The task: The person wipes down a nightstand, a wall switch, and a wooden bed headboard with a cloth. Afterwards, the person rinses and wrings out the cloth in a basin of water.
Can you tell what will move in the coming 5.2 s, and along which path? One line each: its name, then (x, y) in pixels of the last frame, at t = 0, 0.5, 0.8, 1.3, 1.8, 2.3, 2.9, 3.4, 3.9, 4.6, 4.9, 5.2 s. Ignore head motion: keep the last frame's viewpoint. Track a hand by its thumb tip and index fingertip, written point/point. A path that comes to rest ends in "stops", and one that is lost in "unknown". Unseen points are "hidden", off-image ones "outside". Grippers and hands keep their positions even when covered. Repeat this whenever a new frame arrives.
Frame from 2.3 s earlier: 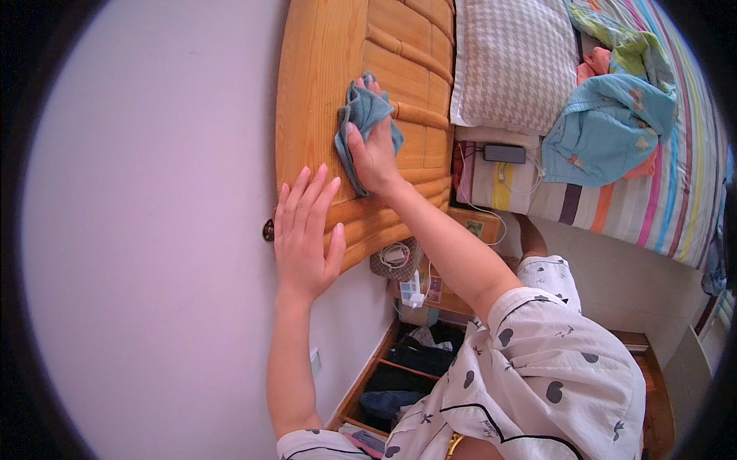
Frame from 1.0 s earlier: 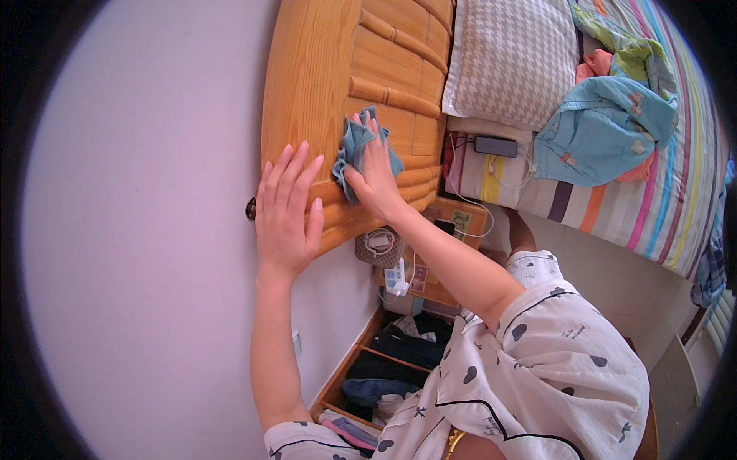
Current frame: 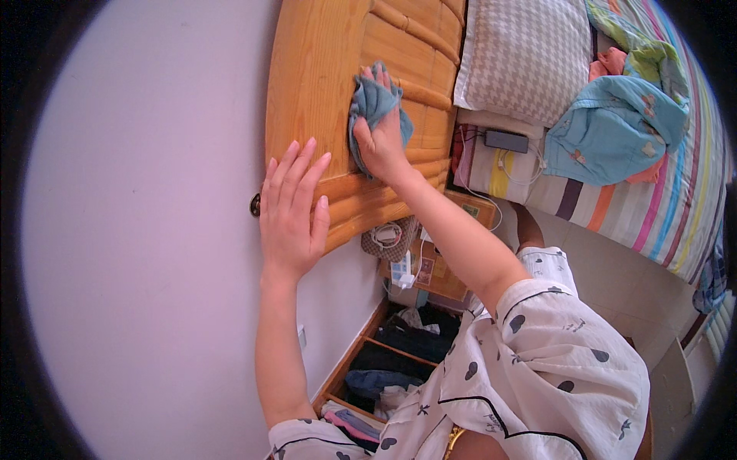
blue-gray cleaning cloth: (377, 114) (410, 74) (446, 108) (386, 71) outside outside (375, 73) (405, 32) (430, 83) outside outside (446, 36)
left hand: (318, 199)/(325, 156) (310, 173)/(317, 125) (325, 104)/(327, 46) (326, 110)/(316, 51) (326, 119)/(313, 60) (330, 116)/(315, 55) (327, 113)/(315, 56) (332, 117)/(316, 59) (330, 119)/(316, 60) (348, 16)/outside (353, 20)/outside (358, 18)/outside
right hand: (355, 116)/(367, 71) (402, 67)/(418, 43) (448, 93)/(447, 95) (368, 71)/(387, 42) outside outside (346, 85)/(364, 48) (393, 22)/(406, 3) (425, 70)/(441, 61) outside outside (447, 12)/(452, 16)

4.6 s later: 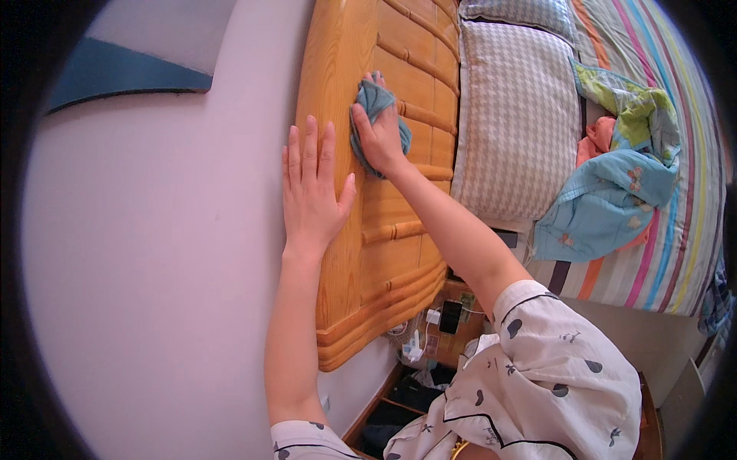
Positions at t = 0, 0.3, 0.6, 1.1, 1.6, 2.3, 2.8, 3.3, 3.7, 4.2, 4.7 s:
blue-gray cleaning cloth: (375, 118) (412, 107) (441, 137) (402, 201) (344, 274) (344, 160) (342, 113) (345, 71) (339, 120) (339, 137) (343, 55)
left hand: (347, 176)/(331, 125) (352, 179)/(330, 126) (355, 180)/(329, 126) (328, 173)/(301, 134) (292, 285)/(249, 265) (328, 220)/(297, 201) (341, 176)/(312, 156) (331, 181)/(307, 160) (325, 178)/(303, 159) (327, 184)/(308, 168) (331, 189)/(313, 170)
right hand: (354, 110)/(371, 78) (400, 90)/(412, 72) (441, 114)/(447, 112) (387, 194)/(406, 171) (321, 328)/(295, 300) (332, 193)/(316, 184) (333, 111)/(314, 109) (334, 59)/(320, 59) (330, 146)/(317, 135) (332, 171)/(316, 156) (333, 49)/(320, 48)

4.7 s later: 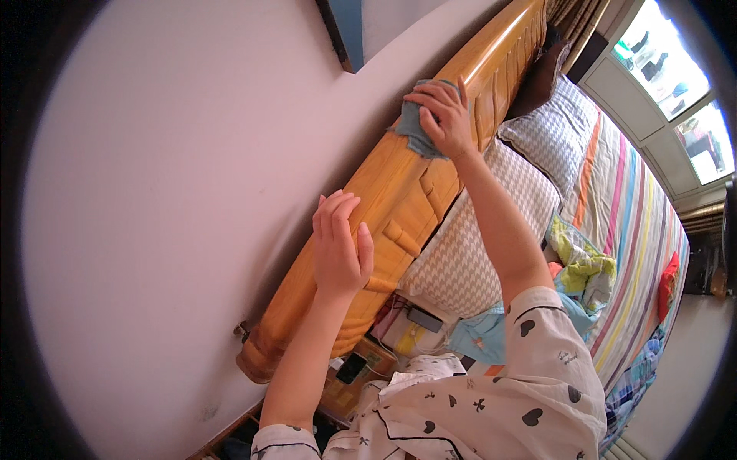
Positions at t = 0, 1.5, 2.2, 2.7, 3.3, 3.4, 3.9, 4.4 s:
blue-gray cleaning cloth: (424, 120) (425, 136) (341, 248) (335, 343) outside outside outside outside
left hand: (362, 224)/(356, 199) (376, 211)/(366, 192) (325, 323)/(331, 291) (301, 401)/(295, 385) outside/(342, 453) outside/(349, 458) outside outside
right hand: (423, 109)/(411, 98) (427, 100)/(462, 110) (340, 240)/(373, 222) (346, 320)/(337, 320) outside outside outside/(409, 452) (471, 437)/(456, 421)

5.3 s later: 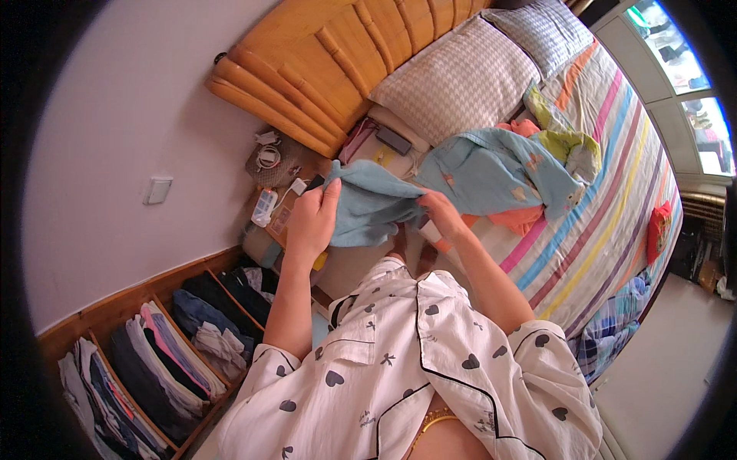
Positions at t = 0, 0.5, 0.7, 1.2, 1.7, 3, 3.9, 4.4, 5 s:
blue-gray cleaning cloth: (368, 204) (373, 185) (373, 189) (371, 154) (415, 85) outside outside outside outside
left hand: (336, 180)/(328, 209) (336, 160)/(333, 139) (337, 148)/(343, 132) (342, 135)/(346, 117) (374, 133)/(361, 123) outside outside outside outside
right hand: (418, 197)/(405, 195) (412, 161)/(404, 172) (398, 168)/(401, 183) (416, 187)/(421, 166) (447, 67)/(448, 59) outside outside outside outside

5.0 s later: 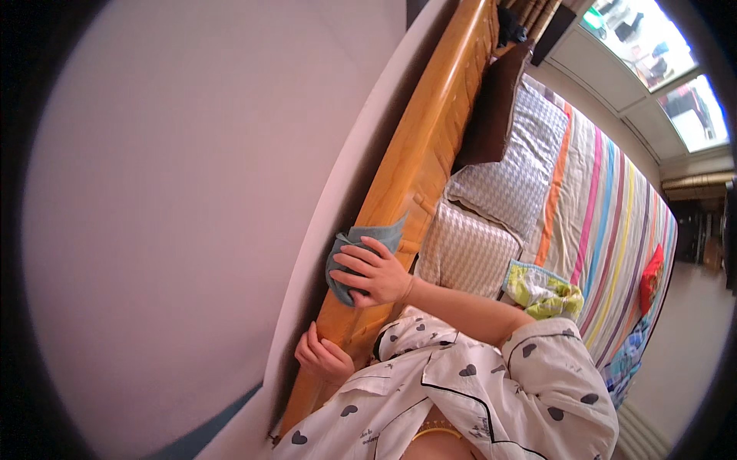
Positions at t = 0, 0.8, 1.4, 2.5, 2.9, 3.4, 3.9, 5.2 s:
blue-gray cleaning cloth: (359, 256) (420, 120) (437, 88) (456, 33) (454, 37) (469, 10) outside outside
left hand: (323, 340)/(312, 325) (318, 338)/(312, 321) (435, 110)/(419, 84) (454, 64)/(440, 36) (456, 66)/(441, 39) (460, 71)/(449, 44) (460, 70)/(449, 39) (468, 31)/(461, 1)
right hand: (355, 291)/(336, 276) (423, 127)/(404, 109) (410, 122)/(399, 105) (452, 32)/(441, 23) (447, 43)/(440, 31) (465, 9)/(458, 2) outside (467, 1)/outside

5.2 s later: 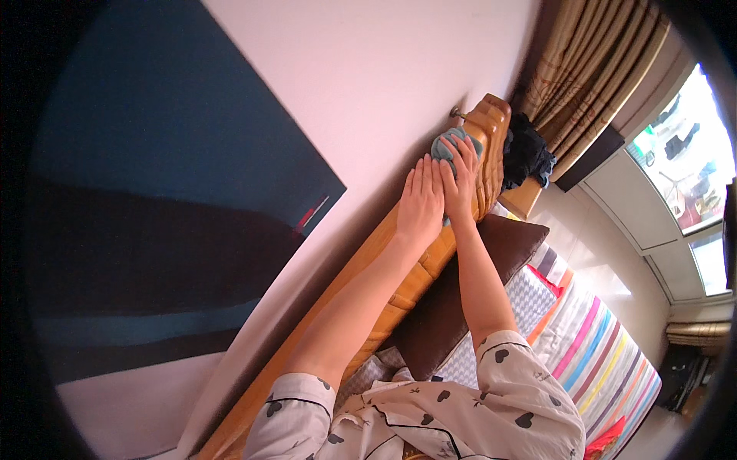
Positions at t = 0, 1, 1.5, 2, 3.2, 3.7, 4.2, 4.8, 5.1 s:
blue-gray cleaning cloth: (450, 153) (471, 126) (468, 125) (476, 120) (479, 120) (485, 163) (483, 165) (486, 164) (484, 181)
right hand: (442, 164)/(442, 144) (450, 112)/(461, 98) (464, 108)/(475, 101) (486, 116)/(499, 112) (481, 117)/(488, 109) (489, 155)/(497, 149) (486, 154)/(495, 150) (486, 158)/(496, 151) (488, 175)/(497, 170)

